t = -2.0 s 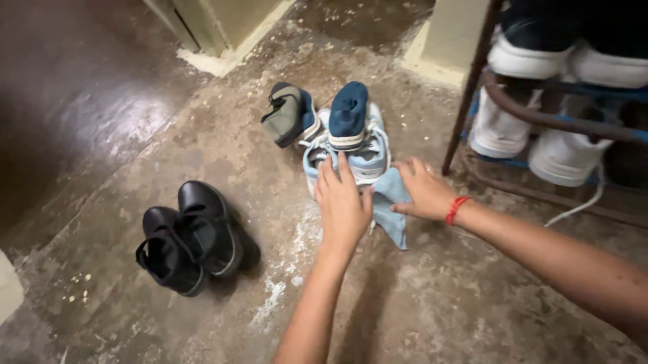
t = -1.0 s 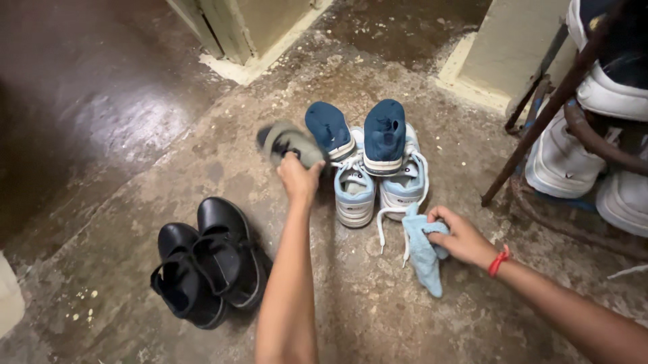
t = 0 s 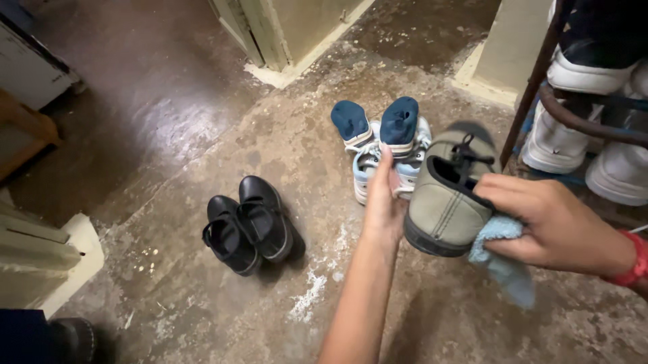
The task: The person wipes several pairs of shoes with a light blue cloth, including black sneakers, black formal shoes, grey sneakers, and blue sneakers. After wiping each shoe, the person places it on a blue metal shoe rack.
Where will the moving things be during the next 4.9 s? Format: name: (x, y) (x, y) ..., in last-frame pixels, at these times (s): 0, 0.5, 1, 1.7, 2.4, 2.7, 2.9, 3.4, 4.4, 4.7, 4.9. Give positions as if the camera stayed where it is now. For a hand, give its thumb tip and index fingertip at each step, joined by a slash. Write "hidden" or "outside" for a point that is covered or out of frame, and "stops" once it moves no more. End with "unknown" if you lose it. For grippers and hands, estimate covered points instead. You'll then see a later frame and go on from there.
light blue cloth: (503, 258) (510, 233) (553, 133) (560, 115) (565, 111) (487, 240) (540, 145) (507, 192) (513, 229) (574, 99) (500, 211)
grey sneaker with black toe cap: (451, 190) (432, 182) (455, 184) (503, 205) (502, 194) (451, 171) (491, 204) (480, 203) (453, 188) (506, 201) (467, 177)
left hand: (388, 147)/(407, 158) (402, 169)/(445, 166) (441, 197)/(466, 193) (483, 182)/(515, 194) (502, 194)/(515, 191) (438, 176)/(476, 176) (476, 188)/(504, 191) (454, 182)/(501, 191) (409, 154)/(468, 147) (486, 169)/(524, 180) (462, 170)/(499, 180)
right hand: (486, 244)/(473, 206) (512, 269)/(481, 218) (589, 111)/(586, 48) (531, 135)/(576, 72) (563, 121)/(562, 89) (501, 270)/(494, 227) (538, 170)/(554, 119) (529, 213)/(522, 174) (527, 271)/(501, 219) (562, 114)/(568, 81) (512, 275)/(475, 234)

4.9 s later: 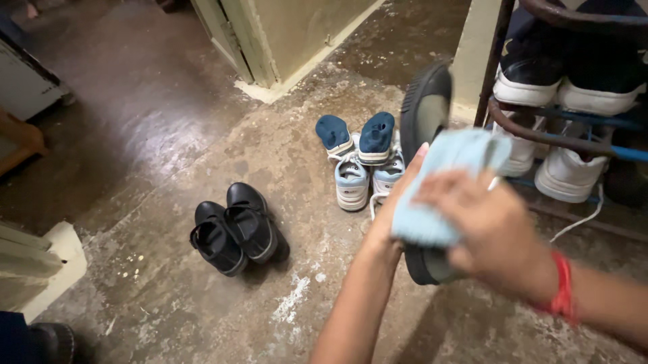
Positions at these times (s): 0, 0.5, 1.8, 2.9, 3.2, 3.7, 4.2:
light blue cloth: (446, 182) (464, 146) (464, 199) (477, 78) (444, 173) (462, 108) (481, 100)
grey sneaker with black toe cap: (427, 162) (445, 175) (380, 157) (465, 187) (416, 172) (444, 171) (456, 184)
left hand: (421, 154)/(453, 164) (440, 163)/(456, 156) (357, 143)/(400, 143) (449, 169)/(472, 175) (389, 154)/(428, 152) (413, 156)/(449, 158) (424, 160)/(461, 165)
right hand: (457, 234)/(426, 200) (463, 195)/(436, 170) (480, 242)/(459, 207) (470, 89)/(469, 66) (461, 199)/(442, 169) (479, 130)/(456, 94) (490, 115)/(473, 85)

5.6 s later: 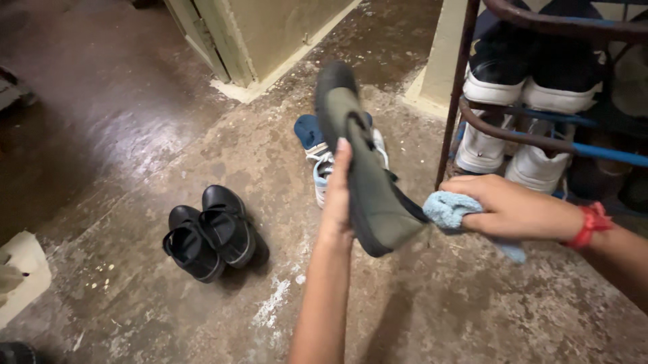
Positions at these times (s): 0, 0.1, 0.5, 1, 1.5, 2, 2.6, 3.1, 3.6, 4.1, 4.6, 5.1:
light blue cloth: (456, 212) (457, 213) (434, 253) (434, 253) (434, 253) (434, 253) (434, 253) (401, 250) (389, 211) (380, 165) (382, 203) (442, 143)
grey sneaker with black toe cap: (362, 162) (348, 159) (440, 177) outside outside outside hidden hidden hidden hidden hidden hidden
dark blue knit sneaker: (351, 130) (351, 130) (351, 130) (351, 130) (351, 130) (351, 130) (351, 130) (351, 130) (345, 122) (361, 135) (359, 168) (370, 175)
left hand: (341, 143)/(372, 148) (317, 143)/(350, 135) (395, 154)/(440, 146) outside outside outside (480, 200)/(455, 162) (354, 211)/(333, 177) (362, 145)/(338, 116) (354, 155)/(362, 139) (313, 166)/(339, 166) (351, 188)/(367, 166)
right hand: (459, 225)/(436, 205) (453, 227)/(433, 192) (508, 280)/(519, 173) outside outside outside (465, 174)/(462, 136) (409, 289)/(384, 248) (398, 207)/(381, 192) (381, 170)/(374, 125) (390, 207)/(365, 185) (436, 157)/(423, 111)

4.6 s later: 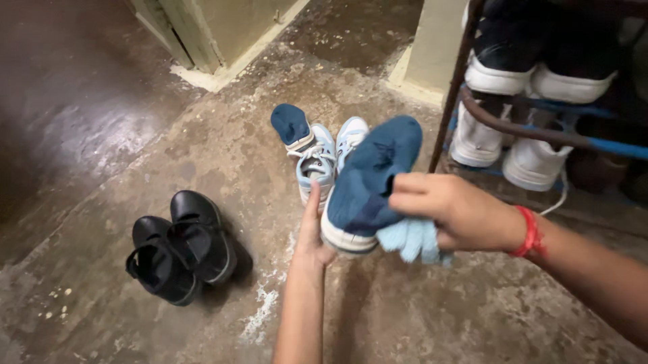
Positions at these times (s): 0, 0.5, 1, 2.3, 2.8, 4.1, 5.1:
light blue cloth: (413, 241) (521, 179) (442, 261) (456, 237) (462, 275) (445, 253) (454, 336)
dark blue knit sneaker: (371, 184) (382, 187) (398, 171) (420, 165) (417, 183) (424, 185) (369, 182)
left hand: (314, 180)/(342, 177) (365, 212)/(380, 180) (362, 188)/(415, 182) (388, 191)/(434, 175) (381, 190)/(423, 178) (385, 194)/(417, 177) (321, 185)/(405, 162)
right hand: (418, 239)/(386, 213) (496, 189)/(479, 128) (442, 271)/(421, 247) (457, 249)/(424, 225) (475, 272)/(441, 247) (457, 259)/(428, 224) outside/(440, 350)

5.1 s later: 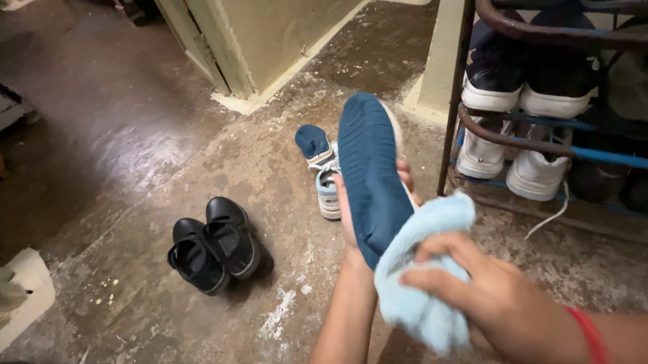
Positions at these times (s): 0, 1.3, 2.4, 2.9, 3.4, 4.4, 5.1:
light blue cloth: (423, 271) (409, 125) (422, 159) (424, 233) (420, 230) stops
dark blue knit sneaker: (375, 182) (437, 207) (439, 201) (383, 184) (383, 176) outside outside
left hand: (333, 174)/(396, 154) (386, 179)/(419, 174) (390, 182)/(425, 179) (355, 174)/(376, 166) (323, 169)/(347, 154) outside outside
right hand: (439, 303)/(409, 274) (419, 127)/(409, 100) (436, 144)/(423, 121) (426, 231)/(410, 223) (450, 208)/(448, 165) outside outside

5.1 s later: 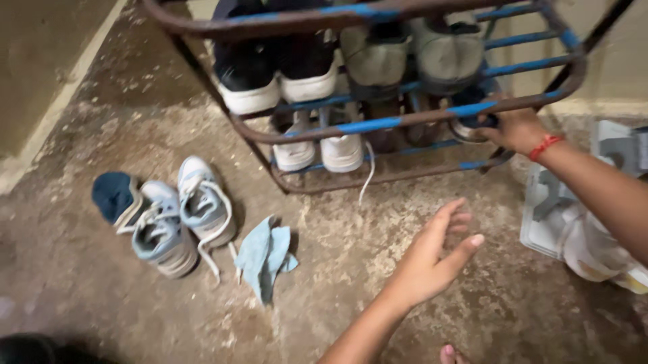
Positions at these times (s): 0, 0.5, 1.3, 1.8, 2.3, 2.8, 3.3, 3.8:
light blue cloth: (264, 258) (264, 258) (258, 263) (264, 264) (252, 242) (179, 257) (231, 322) (105, 217)
dark blue knit sneaker: (474, 109) (423, 147) hidden hidden hidden hidden hidden hidden
dark blue knit sneaker: (117, 199) (117, 199) (117, 199) (116, 193) (90, 209) (122, 215) (152, 280) (207, 262)
left hand: (478, 243)/(460, 201) (342, 215)/(327, 195) (162, 225)/(115, 216) (143, 206)/(123, 204) (113, 220)/(93, 215) (127, 262)/(94, 244) (77, 287)/(153, 241) (144, 273)/(192, 232)
right hand: (476, 133)/(485, 116) (354, 214)/(333, 187) (248, 262)/(218, 222) (266, 253)/(245, 243) (242, 241)/(229, 220) (164, 267)/(112, 214) (200, 326)/(179, 319) (97, 246)/(59, 186)

